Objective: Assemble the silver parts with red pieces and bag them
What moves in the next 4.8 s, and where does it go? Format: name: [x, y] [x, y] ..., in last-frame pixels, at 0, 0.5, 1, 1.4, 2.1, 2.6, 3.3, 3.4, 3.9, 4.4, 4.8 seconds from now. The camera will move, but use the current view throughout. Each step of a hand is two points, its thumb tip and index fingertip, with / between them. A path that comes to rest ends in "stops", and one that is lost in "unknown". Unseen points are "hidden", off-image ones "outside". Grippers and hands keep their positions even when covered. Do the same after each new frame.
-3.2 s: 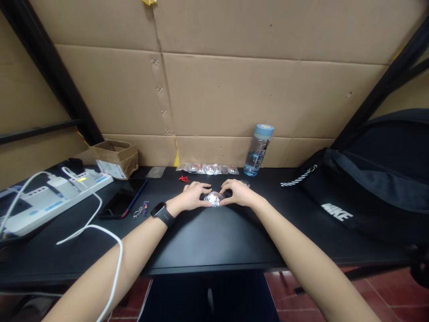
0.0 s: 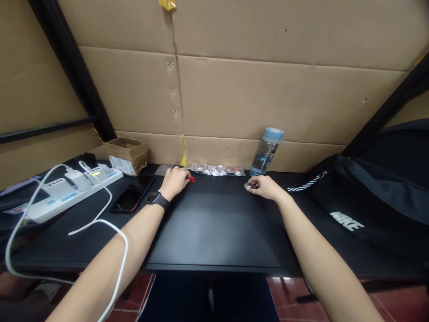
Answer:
round silver disc: [249, 186] [246, 184] [236, 196] [234, 191] [225, 186] stops
small red loop piece: [192, 180] [194, 181] [210, 194] [212, 195] [221, 187] stops
left hand: [190, 179]/[191, 180] [190, 177]/[195, 176] [208, 193]/[212, 194] [211, 192]/[209, 194] [220, 187]/[221, 188] stops
right hand: [251, 190]/[248, 185] [248, 189]/[247, 182] [239, 205]/[232, 193] [235, 199]/[228, 188] [226, 195]/[224, 181] [225, 196]/[223, 181] [224, 196]/[223, 180] [224, 196]/[223, 180] [223, 195]/[224, 180] [224, 189]/[224, 188] [224, 189]/[223, 192]

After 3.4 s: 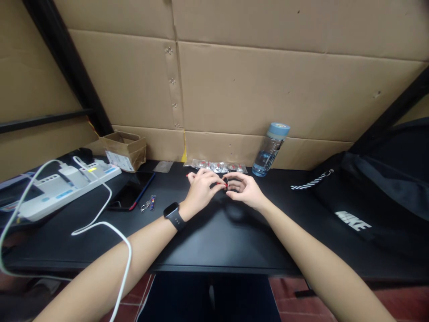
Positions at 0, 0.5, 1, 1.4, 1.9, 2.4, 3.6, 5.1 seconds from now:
round silver disc: hidden hidden hidden hidden hidden hidden [252, 184] [236, 179]
small red loop piece: [225, 187] [223, 185] [220, 184] [222, 186] [227, 189] [228, 193] [235, 183] [235, 183]
small red loop piece: hidden hidden hidden hidden hidden [191, 176] [191, 175] [221, 181]
left hand: [225, 184]/[224, 186] [224, 185]/[223, 186] [223, 184]/[223, 186] [223, 186]/[223, 187] [226, 193]/[229, 186] [227, 195]/[228, 194] [189, 174]/[191, 174] [222, 183]/[222, 180]
right hand: [227, 195]/[225, 178] [226, 194]/[227, 178] [227, 187]/[227, 186] [227, 187]/[226, 190] [229, 189]/[229, 191] [230, 191]/[230, 193] [246, 188]/[244, 178] [238, 188]/[236, 174]

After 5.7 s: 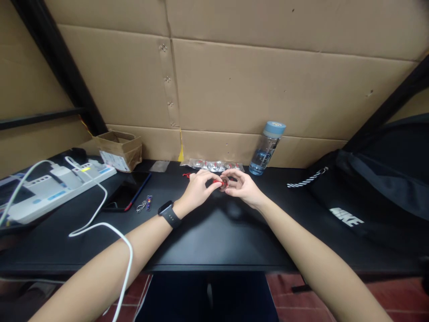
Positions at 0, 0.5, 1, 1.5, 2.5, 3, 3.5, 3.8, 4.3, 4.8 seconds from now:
round silver disc: [231, 185] [231, 185] [231, 185] [231, 185] [231, 185] [231, 185] [230, 181] [228, 184] [227, 177] [223, 182]
round silver disc: [225, 182] [224, 183] [221, 182] [221, 184] [217, 189] [217, 193] [217, 191] [218, 188] [218, 182] [219, 183]
left hand: [221, 183]/[221, 184] [222, 184]/[221, 186] [218, 183]/[220, 184] [220, 183]/[220, 185] [219, 192]/[222, 188] [220, 190]/[219, 190] [218, 187]/[217, 189] [218, 185]/[218, 186] stops
right hand: [226, 192]/[225, 176] [224, 193]/[224, 176] [220, 192]/[224, 176] [224, 187]/[219, 186] [227, 186]/[226, 189] [233, 182]/[230, 173] [232, 178]/[231, 179] [231, 179]/[229, 180] [230, 176]/[229, 178] [227, 180]/[225, 182]

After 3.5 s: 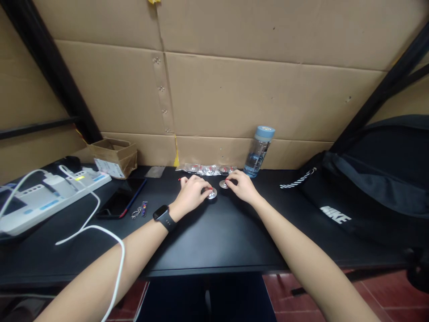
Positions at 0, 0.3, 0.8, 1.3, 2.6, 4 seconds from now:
round silver disc: [224, 184] [222, 186] [221, 180] [217, 185] [212, 189] [233, 187]
round silver disc: [212, 194] [213, 191] [212, 185] [214, 186] [211, 189] [231, 187]
small red loop piece: [227, 182] [225, 184] [224, 179] [220, 185] [218, 190] [236, 184]
left hand: [213, 190]/[212, 192] [212, 188]/[212, 189] [211, 184]/[211, 186] [211, 185]/[211, 187] [170, 165]/[168, 160] [219, 209]/[225, 202]
right hand: [226, 181]/[225, 182] [225, 182]/[223, 183] [224, 179]/[223, 181] [221, 183]/[220, 185] [210, 198]/[210, 186] [233, 193]/[231, 187]

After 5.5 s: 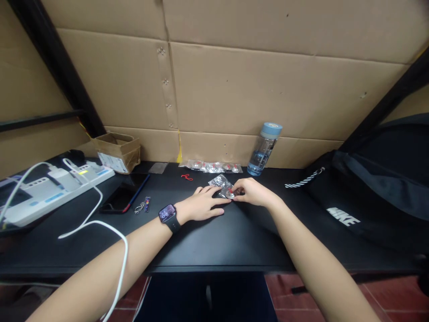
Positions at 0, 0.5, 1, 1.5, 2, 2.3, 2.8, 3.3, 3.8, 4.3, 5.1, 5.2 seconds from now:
small clear plastic bag: [221, 185] [219, 185] [220, 186] [223, 187] [220, 190] [220, 184] [220, 187] [222, 189] [219, 187] [215, 176] [205, 164] [205, 164]
left hand: [224, 212]/[231, 201] [223, 211]/[231, 201] [223, 212]/[231, 202] [222, 211]/[231, 203] [212, 188]/[217, 183] [213, 186]/[213, 188] [214, 186]/[210, 193] [216, 188]/[218, 189] [216, 191]/[213, 192] [209, 181]/[209, 184] [166, 161]/[168, 159] [167, 163]/[169, 162]
right hand: [234, 199]/[231, 195] [232, 195]/[227, 193] [226, 188]/[230, 186] [226, 190]/[227, 184] [227, 192]/[227, 188] [227, 187]/[228, 189] [226, 189]/[230, 191] [229, 194]/[219, 188] [222, 187]/[219, 187] [216, 187]/[217, 172] [207, 167]/[204, 162] [208, 166]/[205, 162]

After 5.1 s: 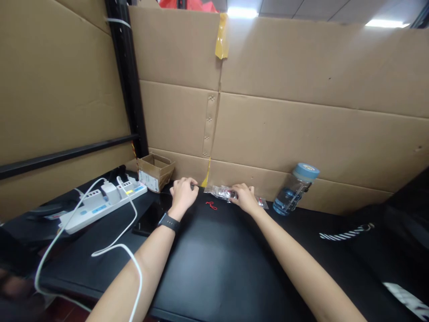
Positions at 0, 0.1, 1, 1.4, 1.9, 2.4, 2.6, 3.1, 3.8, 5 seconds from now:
small clear plastic bag: [230, 194] [230, 195] [229, 204] [228, 201] [228, 199] [231, 197] [231, 197] [227, 195] [233, 198] [241, 202]
small red loop piece: [212, 206] [212, 206] [212, 206] [212, 206] [212, 206] [212, 206] [212, 206] [212, 206] [212, 206] [231, 222]
left hand: [195, 187]/[197, 186] [195, 190]/[198, 188] [212, 210]/[215, 209] [212, 211]/[215, 210] [213, 212]/[217, 211] [213, 213]/[216, 211] [214, 213]/[217, 211] [214, 213]/[217, 211] [213, 213]/[218, 211] [230, 219]/[228, 220]
right hand: [231, 197]/[229, 192] [233, 197]/[230, 192] [233, 216]/[230, 202] [232, 209]/[227, 197] [232, 202]/[226, 197] [233, 193]/[229, 191] [232, 195]/[230, 192] [227, 193]/[225, 191] [239, 195]/[234, 191] [279, 234]/[275, 226]

